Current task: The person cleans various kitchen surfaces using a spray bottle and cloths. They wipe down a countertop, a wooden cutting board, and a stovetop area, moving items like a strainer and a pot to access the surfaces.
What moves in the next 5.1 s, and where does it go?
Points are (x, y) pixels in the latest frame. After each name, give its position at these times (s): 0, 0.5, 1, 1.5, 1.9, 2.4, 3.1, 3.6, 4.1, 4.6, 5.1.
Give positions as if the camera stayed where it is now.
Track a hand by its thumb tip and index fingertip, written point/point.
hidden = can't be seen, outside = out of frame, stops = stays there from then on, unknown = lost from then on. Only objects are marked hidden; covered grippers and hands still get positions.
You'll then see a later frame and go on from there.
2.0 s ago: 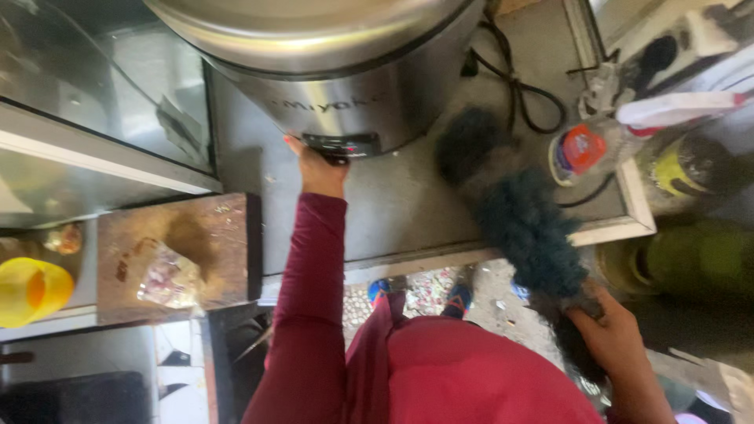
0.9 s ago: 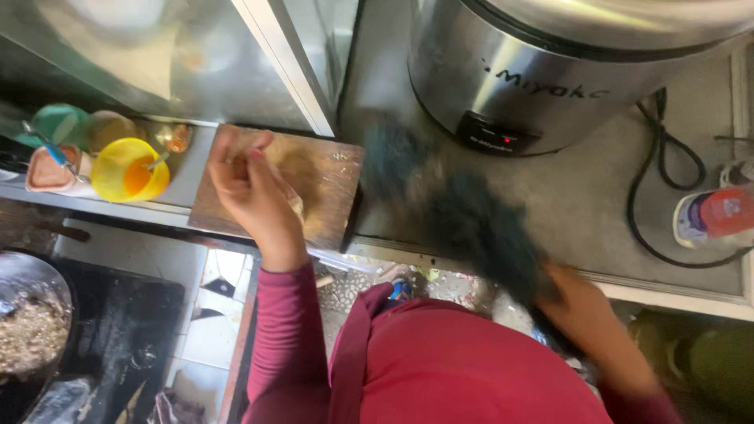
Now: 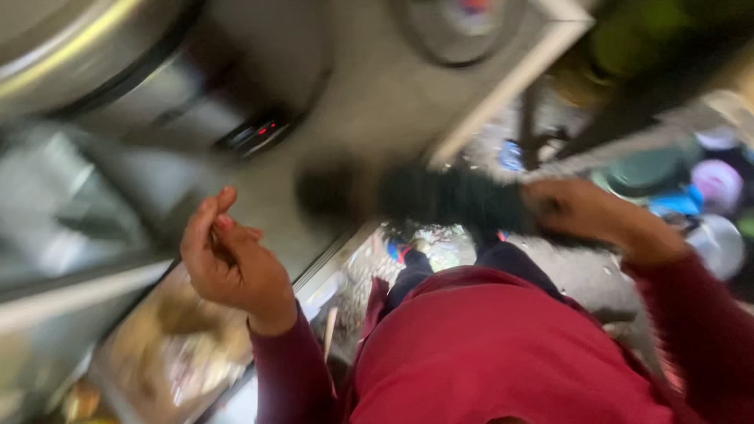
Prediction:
blue-grey fluffy duster: (442, 198) outside outside outside outside outside outside outside outside outside outside
left hand: (229, 223)/(206, 201) (661, 130)/(691, 94) outside outside outside outside outside outside outside outside outside
right hand: (543, 208)/(533, 181) (749, 277)/(751, 241) outside (746, 270)/outside outside (746, 302)/outside outside outside outside outside outside

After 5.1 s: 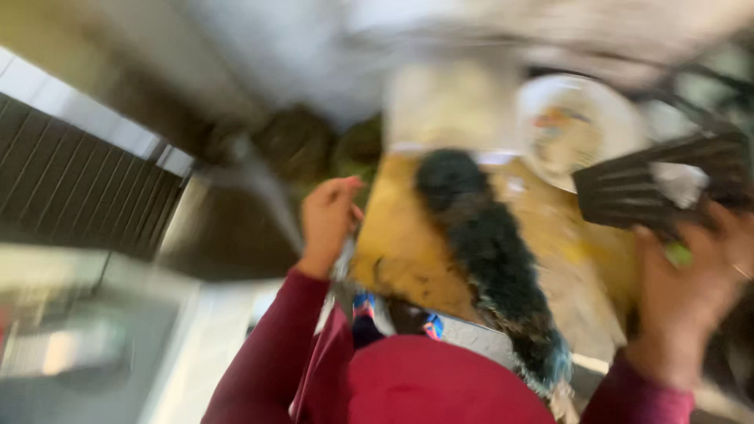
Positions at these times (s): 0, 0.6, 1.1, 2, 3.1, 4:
black perforated plastic basket: (666, 186) (264, 338) outside outside hidden hidden
brown round strainer: (739, 202) (739, 202) (739, 202) (739, 202) (739, 202) (743, 152)
left hand: (349, 184)/(355, 181) (298, 374)/(201, 344) outside (22, 345)/outside (526, 331)/(561, 270) (687, 163)/(680, 156)
right hand: (633, 237)/(666, 224) (323, 346)/(308, 337) (192, 405)/(170, 392) (253, 369)/(246, 350) (614, 326)/(657, 291) outside

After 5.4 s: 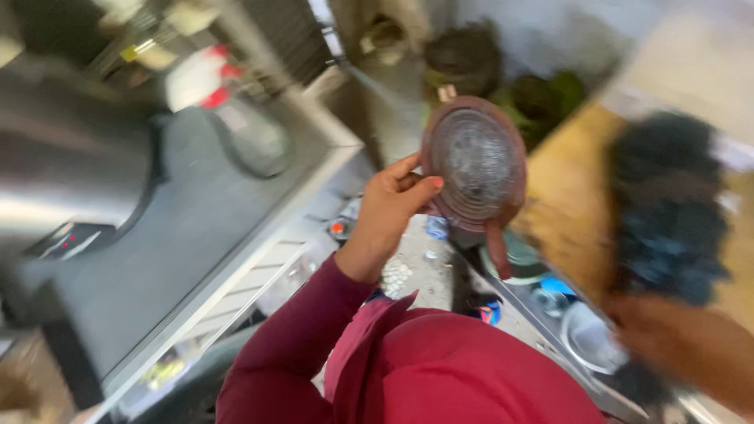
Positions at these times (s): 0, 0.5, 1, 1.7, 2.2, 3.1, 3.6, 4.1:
blue-grey fluffy duster: (668, 230) hidden hidden (617, 229) (619, 286) (676, 295) outside outside
brown round strainer: (474, 163) (123, 191) (169, 138) hidden hidden hidden hidden hidden
black bucket: outside outside outside outside outside (697, 57) (540, 101) (662, 180)
left hand: (431, 181)/(433, 152) (170, 206)/(175, 193) (189, 157)/(189, 152) (372, 222)/(375, 186) outside (560, 69)/outside (466, 89)/(494, 48) (608, 163)/(622, 119)
right hand: (584, 298)/(590, 250) (224, 243)/(215, 210) (296, 240)/(297, 216) (554, 288)/(608, 289) (584, 383)/(622, 370) (609, 346)/(626, 344) outside outside

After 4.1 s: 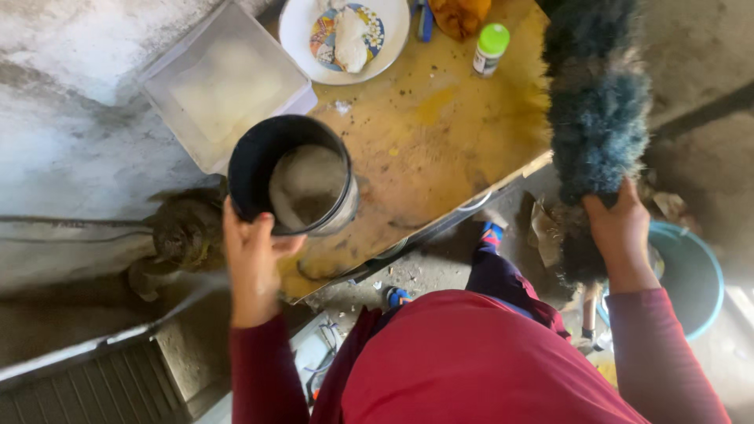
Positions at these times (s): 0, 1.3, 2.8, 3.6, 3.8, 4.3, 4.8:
blue-grey fluffy duster: (597, 124) (339, 310) (450, 248) (664, 43) (661, 21) outside outside
small bottle with green cap: (489, 48) outside hidden hidden hidden hidden hidden
orange cloth: (459, 14) (459, 14) (459, 14) outside outside (442, 38) (420, 88)
blue stapler: (424, 21) (424, 21) (424, 21) (424, 21) (424, 21) (424, 21) (408, 34)
left hand: (267, 215)/(235, 191) outside unknown
right hand: (589, 197)/(620, 172) (408, 239)/(376, 231) (536, 244)/(508, 212) (698, 114)/(708, 89) (701, 82)/(704, 62) outside outside

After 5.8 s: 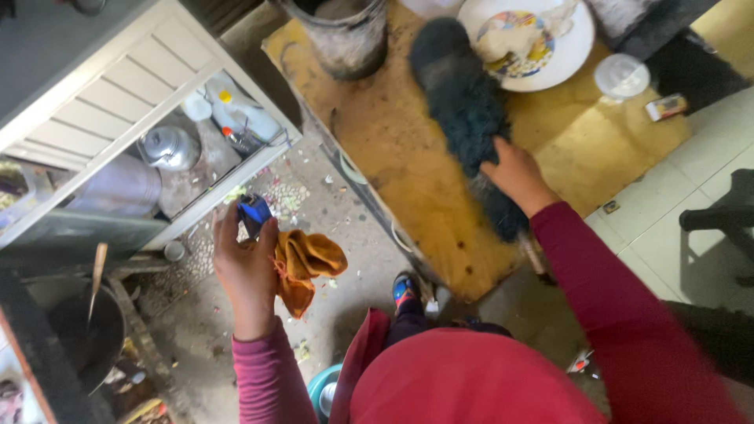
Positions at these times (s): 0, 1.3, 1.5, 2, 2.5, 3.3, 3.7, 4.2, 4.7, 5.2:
blue-grey fluffy duster: (471, 118) (496, 135) (496, 135) (496, 135) (496, 135) (496, 135) (496, 135) hidden hidden hidden
orange cloth: (306, 269) (548, 208) (651, 164) (740, 148) (718, 137) outside hidden hidden hidden hidden
blue stapler: (253, 214) (536, 147) (613, 112) (714, 93) outside outside (661, 163) (329, 326) (220, 251) (103, 123)
small matchbox-sized box: (666, 107) (669, 98) (660, 98) outside outside hidden hidden hidden hidden hidden
left hand: (271, 222)/(239, 200) (525, 176)/(530, 134) (602, 142)/(602, 100) (709, 112)/(692, 80) (694, 94)/(679, 98) (705, 101)/(701, 81) (584, 198)/(577, 184) (297, 421)/outside (191, 323)/(128, 323) (54, 171)/outside
right hand: (478, 174)/(488, 150) (633, 124)/(655, 102) (652, 110)/(665, 88) outside (751, 75)/(731, 86) outside (666, 168)/(636, 163) (339, 318)/(331, 318) (227, 245)/(226, 251) (112, 118)/(118, 131)

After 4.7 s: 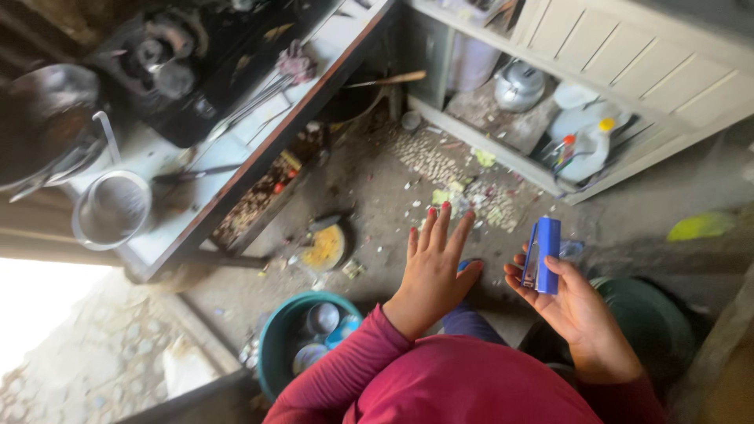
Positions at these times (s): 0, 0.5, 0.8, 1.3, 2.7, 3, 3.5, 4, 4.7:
blue stapler: (543, 256) (630, 89) outside outside hidden hidden hidden hidden hidden
left hand: (478, 267)/(469, 212) (593, 77)/(609, 11) outside outside outside outside (283, 61)/(245, 18) outside (375, 137)/(356, 161)
right hand: (552, 260)/(530, 250) (643, 90)/(616, 92) outside/(661, 10) outside outside outside outside outside (321, 64)/(284, 69)

